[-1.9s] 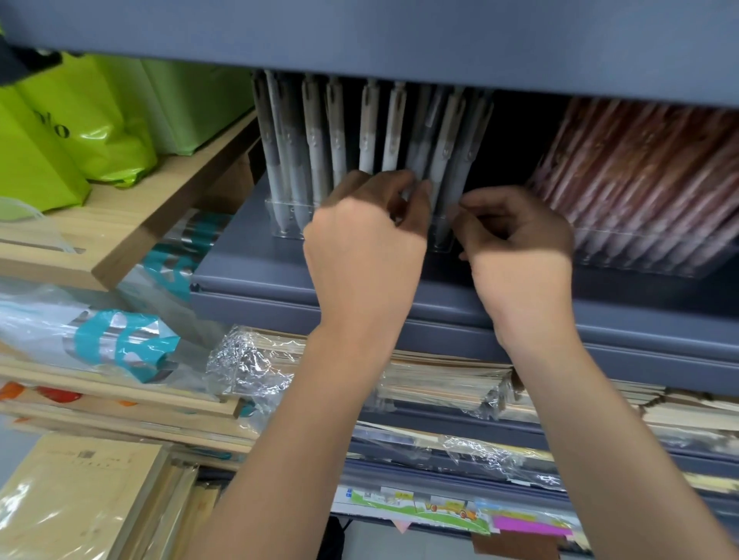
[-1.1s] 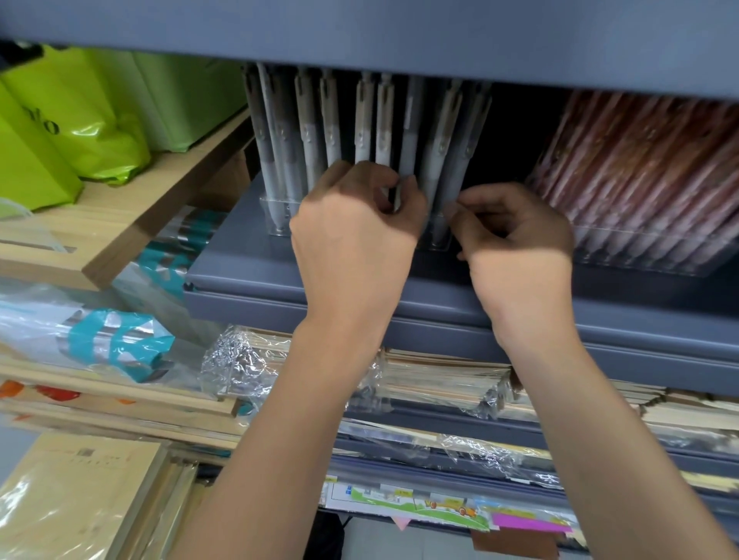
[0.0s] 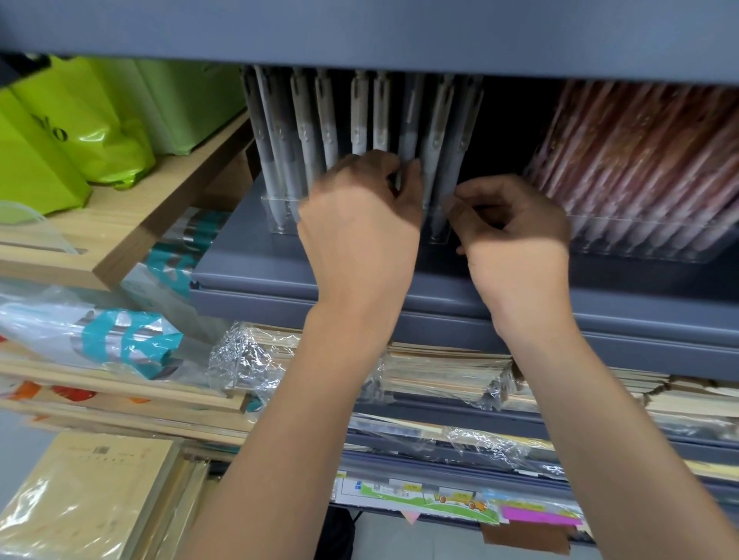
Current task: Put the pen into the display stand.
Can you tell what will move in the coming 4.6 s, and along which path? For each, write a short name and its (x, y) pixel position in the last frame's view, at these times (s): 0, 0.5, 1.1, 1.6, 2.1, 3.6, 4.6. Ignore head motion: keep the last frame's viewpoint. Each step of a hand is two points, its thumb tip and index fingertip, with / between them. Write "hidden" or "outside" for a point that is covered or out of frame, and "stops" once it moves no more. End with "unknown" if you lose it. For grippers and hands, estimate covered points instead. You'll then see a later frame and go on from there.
left hand: (409, 152)/(403, 185) (405, 175)/(398, 210) (405, 167)/(393, 217) (400, 174)/(395, 202) (403, 175)/(401, 193) (407, 159)/(403, 163) (380, 167)/(378, 163)

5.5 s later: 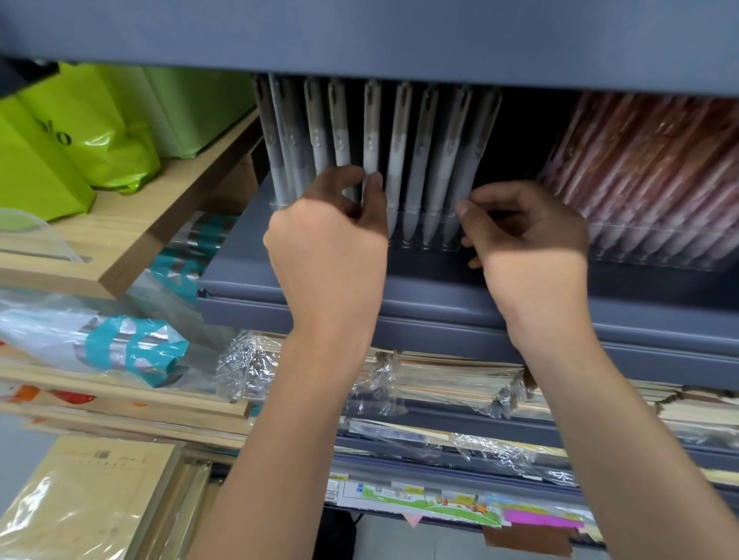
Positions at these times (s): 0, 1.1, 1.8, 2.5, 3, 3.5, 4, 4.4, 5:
pink and brown patterned pen: hidden (649, 180) (649, 180) (649, 180) (652, 177) (667, 183) (646, 178) (649, 179) (655, 179)
left hand: (373, 167)/(367, 170) (567, 205)/(528, 190) (552, 202)/(540, 200) (621, 197)/(601, 205) (659, 198)/(639, 204) (653, 205)/(651, 258) (656, 201)/(641, 204) (653, 204)/(638, 211) (663, 196)/(640, 208)
right hand: (464, 198)/(469, 197) outside outside outside outside outside outside outside outside

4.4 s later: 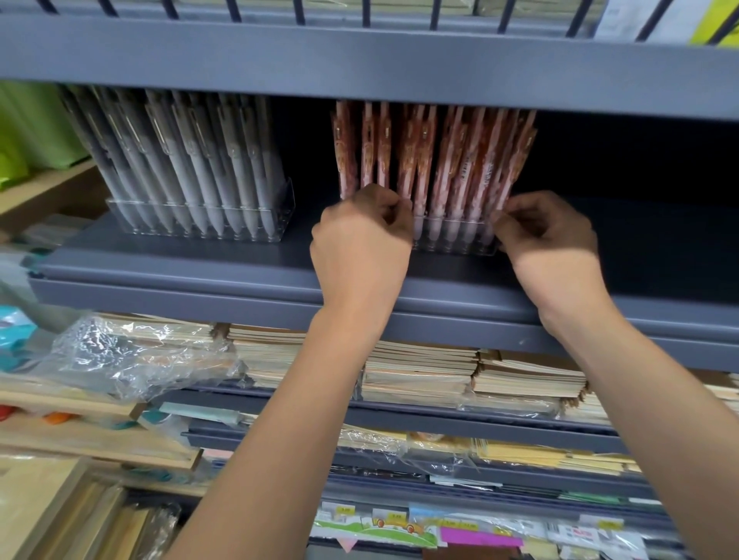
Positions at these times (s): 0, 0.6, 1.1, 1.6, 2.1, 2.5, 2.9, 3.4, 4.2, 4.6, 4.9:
left hand: (402, 195)/(402, 202) (406, 188)/(404, 200) (407, 191)/(400, 197) (424, 195)/(420, 213) (422, 195)/(418, 221) (429, 193)/(417, 202) (422, 194)/(420, 210) (426, 190)/(421, 195) (417, 194)/(420, 221) (426, 188)/(422, 189) (422, 193)/(417, 193)

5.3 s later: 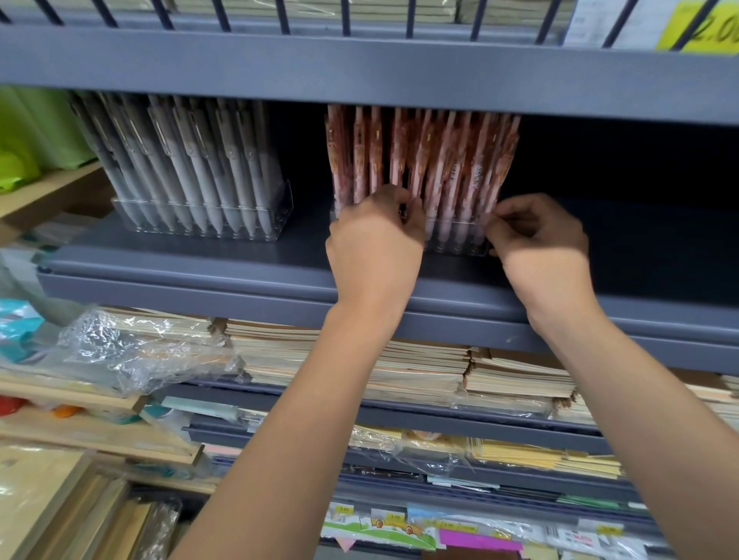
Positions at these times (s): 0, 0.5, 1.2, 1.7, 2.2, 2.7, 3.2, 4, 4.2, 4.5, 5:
left hand: (415, 191)/(415, 195) (415, 193)/(415, 199) (414, 185)/(415, 220) (464, 180)/(454, 193) (463, 196)/(450, 215) (449, 199)/(443, 214) (456, 191)/(446, 208) (459, 190)/(450, 197) (459, 189)/(448, 194) (473, 186)/(466, 205) (470, 202)/(473, 217)

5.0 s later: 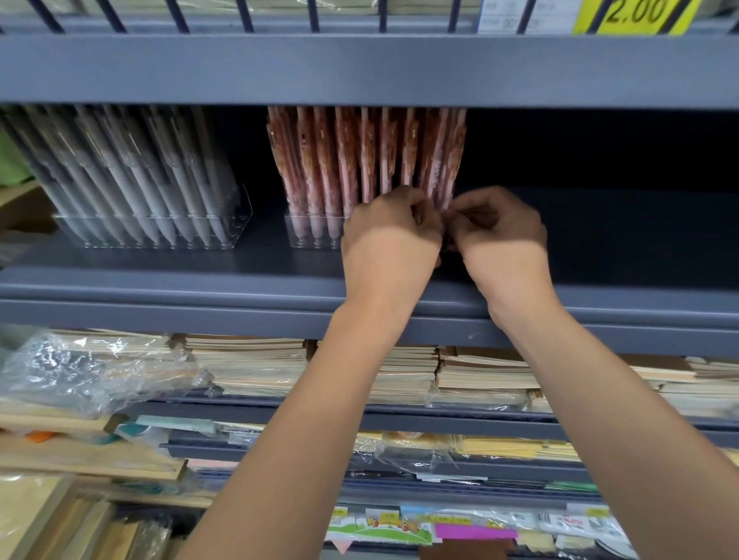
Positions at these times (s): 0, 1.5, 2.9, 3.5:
left hand: (425, 198)/(430, 214) (428, 183)/(430, 187) (314, 202)/(309, 205) (303, 206)/(307, 209)

